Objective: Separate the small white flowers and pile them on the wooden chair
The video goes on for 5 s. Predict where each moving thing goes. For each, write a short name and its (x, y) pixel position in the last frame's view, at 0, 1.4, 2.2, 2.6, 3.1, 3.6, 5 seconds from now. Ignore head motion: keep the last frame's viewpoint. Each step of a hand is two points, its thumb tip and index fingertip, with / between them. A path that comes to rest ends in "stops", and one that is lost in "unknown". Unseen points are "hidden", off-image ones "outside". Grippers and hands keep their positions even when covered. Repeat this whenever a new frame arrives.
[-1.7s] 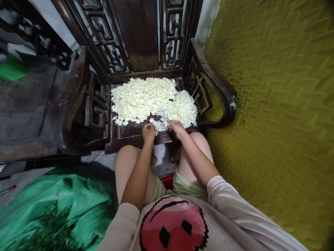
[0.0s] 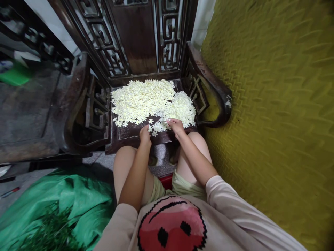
small white flower stack: (168, 121) (163, 119) (156, 128) (158, 129) (160, 130) (160, 131) (161, 126)
left hand: (148, 127)/(148, 125) (159, 120)/(158, 118) (155, 129)/(155, 129) (158, 129)/(157, 131) (158, 127)/(158, 131) (159, 127)/(158, 131) (149, 130)/(149, 130)
right hand: (165, 120)/(168, 121) (165, 118)/(164, 119) (156, 129)/(157, 127) (156, 127)/(158, 129) (157, 125)/(157, 126) (157, 126)/(159, 128) (161, 127)/(160, 127)

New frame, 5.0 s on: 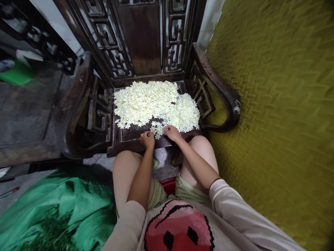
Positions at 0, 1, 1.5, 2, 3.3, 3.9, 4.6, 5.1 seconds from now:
small white flower stack: (164, 129) (165, 127) (167, 124) (158, 133) (161, 140) (164, 139) (160, 139) (159, 138)
left hand: (152, 132)/(152, 133) (154, 131)/(151, 130) (155, 125)/(158, 122) (157, 133)/(156, 132) (157, 139)/(159, 140) (161, 140)/(161, 140) (157, 139)/(160, 139) (156, 139)/(158, 139)
right hand: (165, 130)/(163, 130) (165, 128)/(165, 126) (169, 124)/(167, 125) (155, 135)/(154, 136) (163, 134)/(162, 141) (163, 133)/(164, 141) (162, 138)/(161, 139) (160, 140)/(158, 137)

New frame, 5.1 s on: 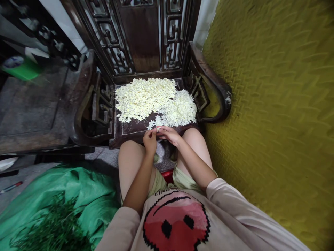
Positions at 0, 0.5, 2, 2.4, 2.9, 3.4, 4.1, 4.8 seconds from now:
left hand: (155, 130)/(157, 130) (155, 129)/(157, 130) (158, 131)/(158, 134) (158, 131)/(158, 134) (158, 132)/(159, 135) (162, 132)/(160, 131) (159, 130)/(160, 131) (158, 130)/(159, 131)

